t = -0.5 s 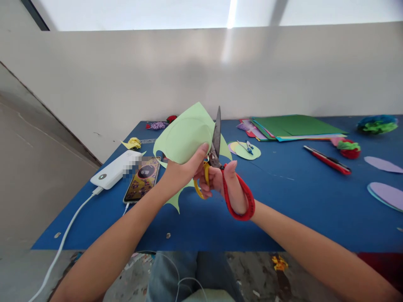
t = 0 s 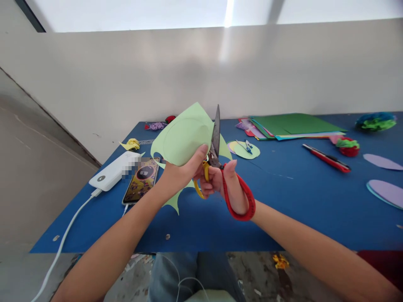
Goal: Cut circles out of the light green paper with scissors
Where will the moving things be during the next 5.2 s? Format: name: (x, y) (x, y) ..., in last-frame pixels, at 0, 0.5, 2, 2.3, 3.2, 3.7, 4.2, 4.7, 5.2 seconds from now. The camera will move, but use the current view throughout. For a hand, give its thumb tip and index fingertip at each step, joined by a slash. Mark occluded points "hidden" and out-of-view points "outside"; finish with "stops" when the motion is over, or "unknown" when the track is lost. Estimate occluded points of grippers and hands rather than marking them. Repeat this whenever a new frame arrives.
light green paper sheet: (186, 137) (187, 136) (186, 136) (184, 136) (180, 131) (185, 134) stops
left hand: (209, 144)/(196, 168) (208, 142)/(196, 168) (211, 147)/(195, 170) (209, 148)/(194, 170) (198, 135)/(193, 155) (203, 141)/(194, 163) (207, 143)/(199, 165) (208, 143)/(198, 170) (207, 144)/(202, 160)
right hand: (234, 157)/(198, 183) (231, 157)/(200, 183) (232, 157)/(202, 182) (229, 160)/(205, 182) (227, 172)/(195, 188) (232, 162)/(196, 184) (232, 161)/(198, 183) (236, 161)/(203, 183) (236, 160)/(203, 184)

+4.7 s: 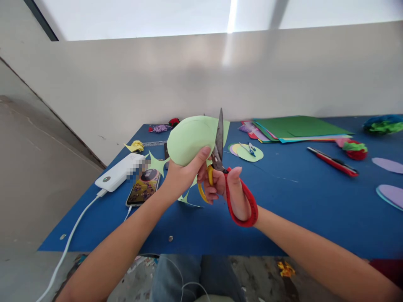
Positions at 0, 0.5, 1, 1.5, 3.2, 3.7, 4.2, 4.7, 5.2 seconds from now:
light green paper sheet: (192, 138) (192, 138) (192, 138) (193, 140) (183, 142) stops
left hand: (211, 146)/(201, 172) (210, 146)/(205, 162) (209, 147)/(201, 168) (213, 151)/(198, 175) (206, 150)/(195, 166) (206, 151)/(196, 172) (208, 152)/(196, 174) (206, 153)/(200, 170) (206, 154)/(199, 173)

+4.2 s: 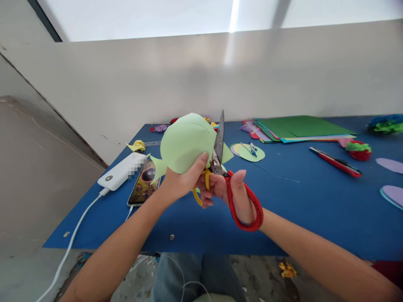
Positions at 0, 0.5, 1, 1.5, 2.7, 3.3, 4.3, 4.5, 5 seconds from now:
left hand: (209, 151)/(198, 173) (208, 152)/(202, 169) (207, 153)/(200, 172) (202, 151)/(194, 170) (209, 147)/(204, 177) (211, 149)/(203, 180) (210, 147)/(199, 176) stops
right hand: (241, 168)/(202, 193) (240, 167)/(201, 194) (249, 167)/(202, 191) (239, 172)/(203, 192) (233, 176)/(206, 195) (234, 176)/(207, 195) (239, 173)/(204, 194) stops

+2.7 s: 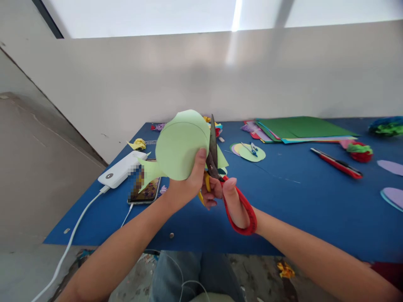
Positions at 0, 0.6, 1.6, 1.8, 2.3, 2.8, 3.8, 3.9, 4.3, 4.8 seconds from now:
left hand: (210, 146)/(204, 177) (212, 148)/(203, 179) (210, 147)/(199, 175) (209, 146)/(198, 174) (209, 147)/(199, 175) (205, 150)/(196, 176) (202, 149)/(196, 168) (203, 148)/(196, 168) unknown

